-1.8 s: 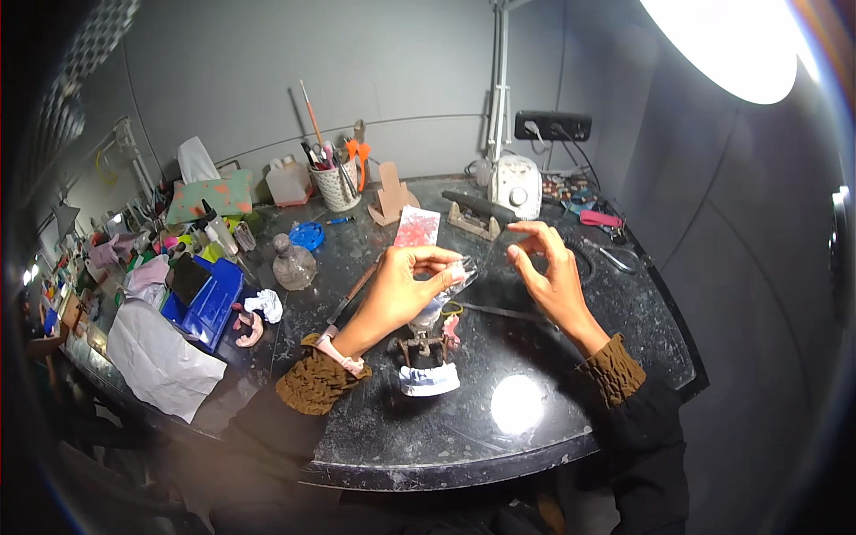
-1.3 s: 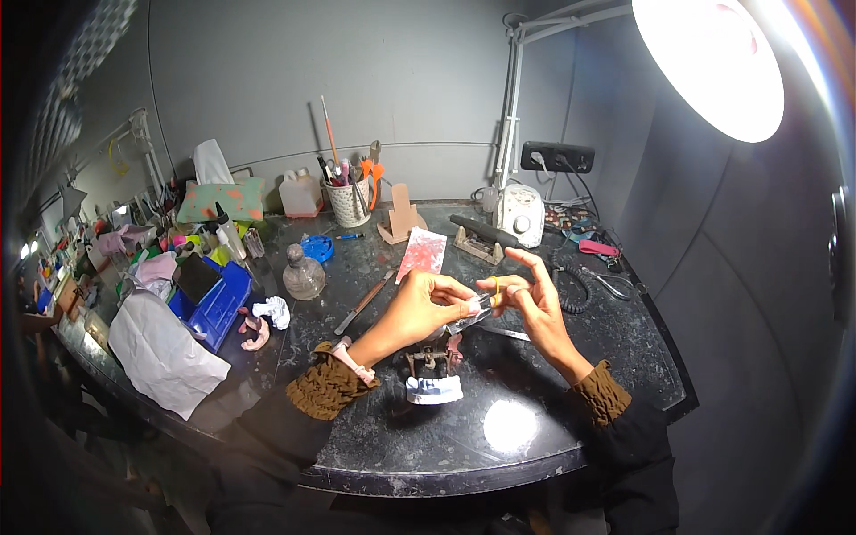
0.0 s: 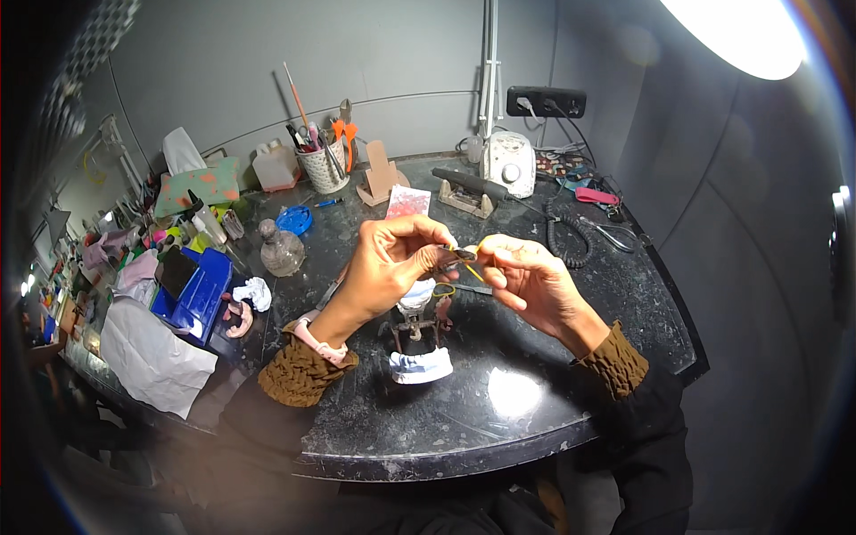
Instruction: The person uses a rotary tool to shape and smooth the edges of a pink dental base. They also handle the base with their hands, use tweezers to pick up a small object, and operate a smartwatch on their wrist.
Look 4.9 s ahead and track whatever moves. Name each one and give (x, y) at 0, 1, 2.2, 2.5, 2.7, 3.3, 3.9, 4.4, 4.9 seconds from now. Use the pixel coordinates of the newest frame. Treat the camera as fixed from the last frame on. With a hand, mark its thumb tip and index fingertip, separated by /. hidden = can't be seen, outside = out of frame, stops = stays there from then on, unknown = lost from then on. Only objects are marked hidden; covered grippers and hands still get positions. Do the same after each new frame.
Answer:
small clear plastic bag: (453, 258) (446, 248) (460, 260) (468, 263) (451, 257) (456, 262) (454, 248) (393, 192) (294, 128)
yellow rubber band: (472, 269) (458, 245) (469, 254) (472, 257) (458, 239) (465, 257) (422, 217) (394, 191) hidden
left hand: (447, 247)/(452, 241) (439, 231)/(443, 222) (458, 258)/(458, 251) (460, 259)/(462, 254) (453, 243)/(455, 237) (445, 244)/(450, 243) (455, 250)/(448, 251) (380, 193)/(388, 186) (293, 119)/(291, 116)
right hand: (502, 248)/(478, 249) (496, 288)/(487, 300) (481, 253)/(465, 238) (482, 258)/(493, 234) (475, 268)/(477, 224) (513, 253)/(489, 206) (489, 251)/(508, 179) (492, 260)/(486, 249) (467, 300)/(470, 292)

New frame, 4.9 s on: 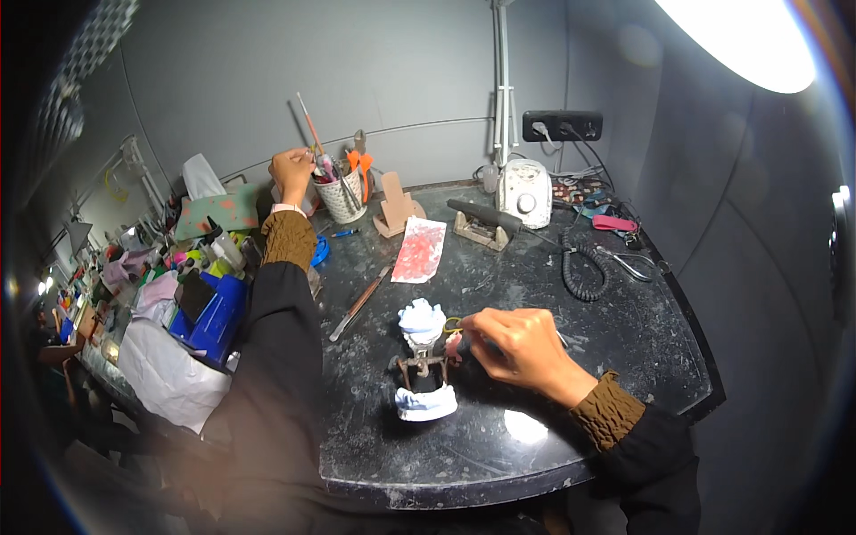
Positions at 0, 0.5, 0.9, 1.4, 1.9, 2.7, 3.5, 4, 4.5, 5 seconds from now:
thin metal bur: hidden hidden hidden hidden hidden (559, 310) (500, 292) stops
articulator with dental casts: (423, 364) (423, 364) (423, 364) (423, 364) (423, 364) (422, 362) (426, 356) (404, 388) (414, 388) (399, 379)
steel scalpel: (479, 337) (479, 337) (479, 337) (479, 337) (479, 337) (479, 337) (440, 321) (436, 291) (425, 312) (435, 365)
pink denture base: (453, 348) (453, 348) (453, 348) (453, 348) (453, 348) (453, 348) (453, 348) (453, 348) (448, 349) (423, 363)
left hand: (307, 148)/(306, 145) (302, 151)/(303, 154) (310, 147)/(309, 141) (318, 157)/(323, 154) (300, 132)/(303, 127) (422, 328)/(406, 283) (425, 329)/(413, 295) (403, 372)/(385, 315) (403, 351)/(393, 317) (418, 386)/(428, 351)
right hand: (474, 336)/(476, 328) (470, 345)/(465, 336) (473, 345)/(468, 340) (475, 346)/(468, 339) (478, 343)/(472, 337) (560, 300)/(561, 293) (506, 324)/(512, 318) (510, 323)/(504, 308) (465, 368)/(470, 346) (460, 393)/(445, 372)

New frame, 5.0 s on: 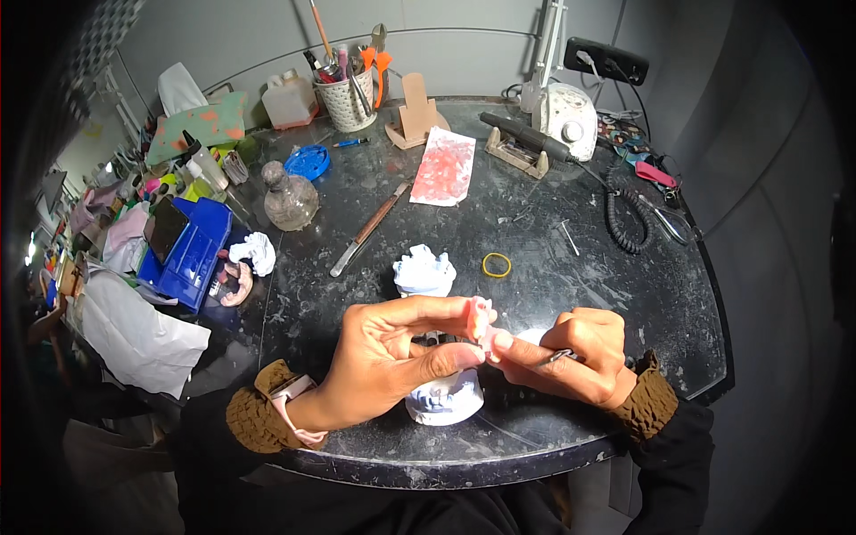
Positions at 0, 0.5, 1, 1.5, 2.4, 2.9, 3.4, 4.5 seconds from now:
steel scalpel: (562, 356) (571, 283) (588, 397) (537, 422) (525, 424) (518, 416) (583, 357) (563, 384)
pink denture base: (479, 322) (466, 329) (464, 336) (465, 337) (455, 327) (460, 331) (470, 339) (460, 334)
left hand: (468, 354)/(480, 304) (458, 354)/(455, 311) (466, 377)/(436, 362) (456, 374)/(445, 360) (452, 361)/(445, 349) (457, 364)/(443, 355) (451, 371)/(425, 297) (452, 360)/(454, 337)
right hand: (506, 356)/(501, 333) (569, 276)/(564, 212) (521, 404)/(515, 357) (486, 413)/(490, 388) (496, 398)/(498, 392) (498, 382)/(517, 396) (527, 332)/(520, 305) (520, 408)/(506, 327)

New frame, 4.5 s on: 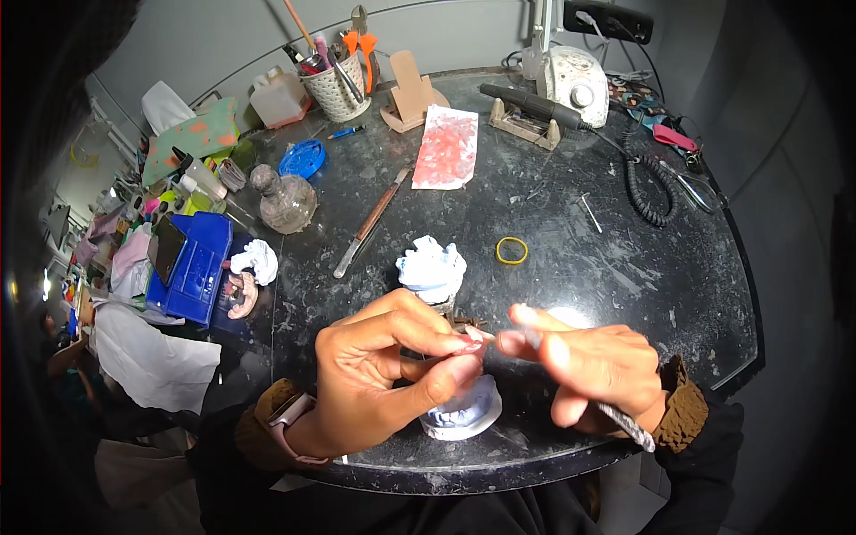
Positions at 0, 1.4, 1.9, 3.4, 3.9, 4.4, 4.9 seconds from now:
steel scalpel: (588, 399) (569, 427) (558, 427) (596, 431) (601, 374) (573, 388) (573, 401)
pink denture base: (469, 342) (482, 370) (483, 369) (485, 385) (483, 381) (488, 395) (491, 393)
left hand: (463, 369)/(464, 345) (474, 390)/(461, 381) (473, 380)/(463, 377) (474, 404)/(479, 383) (476, 402)/(481, 384) (462, 415)/(472, 410) (474, 390)/(471, 395)
right hand: (539, 426)/(518, 344) (506, 436)/(509, 409) (504, 404)/(528, 397) (530, 441)/(521, 420) (537, 396)/(537, 356) (516, 418)/(510, 383) (516, 408)/(502, 387)

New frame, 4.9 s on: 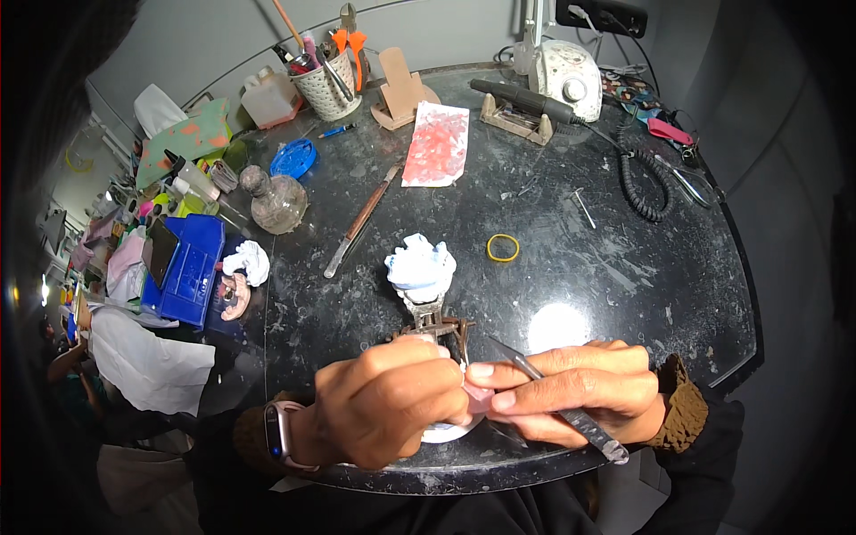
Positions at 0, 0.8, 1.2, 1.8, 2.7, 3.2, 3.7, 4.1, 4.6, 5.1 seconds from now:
steel scalpel: (562, 401) (614, 382) (556, 416) (569, 406) (589, 391) (523, 405) (593, 376) (556, 324) (501, 327) (501, 327)
pink denture base: (479, 393) (471, 357) (469, 362) (459, 361) (455, 403) (462, 388) (471, 387) (401, 257) (376, 225) (390, 224)
left hand: (464, 389)/(459, 395) (449, 411)/(463, 314) (437, 411)/(459, 336) (438, 415)/(448, 372) (461, 444)/(413, 391) (447, 425)/(442, 390) (450, 423)/(455, 387) (397, 284)/(386, 248) (387, 237)/(380, 213) (398, 229)/(389, 210)
right hand: (505, 408)/(489, 387) (554, 388)/(534, 309) (538, 417)/(511, 408) (521, 393)/(510, 400) (564, 374)/(546, 366) (526, 411)/(511, 432) (568, 368)/(551, 351) (534, 293)/(519, 276) (542, 285)/(520, 273) (564, 160)/(555, 128)

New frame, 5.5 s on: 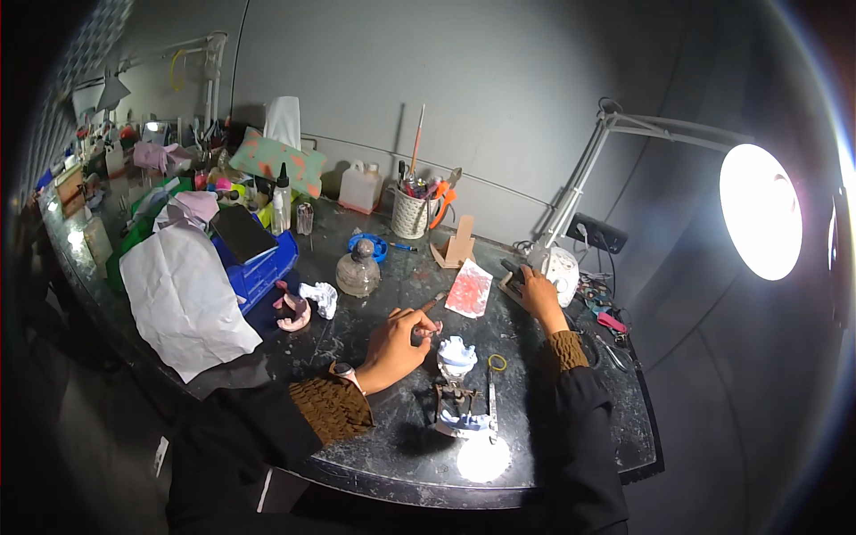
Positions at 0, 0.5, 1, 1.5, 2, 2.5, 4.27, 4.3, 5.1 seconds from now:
pink denture base: (428, 329) (421, 331) (423, 332) (426, 333) (437, 328) (437, 325) (428, 466) (431, 466) (481, 473)
black rotary handpiece: (524, 277) (548, 307) (556, 332) (561, 329) (561, 329) (561, 329) (558, 383) (562, 382) outside
beige handpiece stand: (515, 292) (535, 323) (533, 347) (532, 378) stops
left hand: (427, 335)/(428, 325) (417, 337)/(417, 328) (409, 335)/(410, 325) (406, 342)/(406, 332) (409, 350)/(414, 338) (407, 351)/(411, 339) (409, 461)/(408, 450) (415, 464)/(414, 453) outside
right hand: (520, 285)/(524, 262) (541, 312)/(543, 289) (553, 328)/(557, 307) (546, 339)/(541, 333) (577, 236)/(579, 238) (570, 233)/(576, 235) (554, 385)/(560, 353) (556, 384)/(563, 351) outside

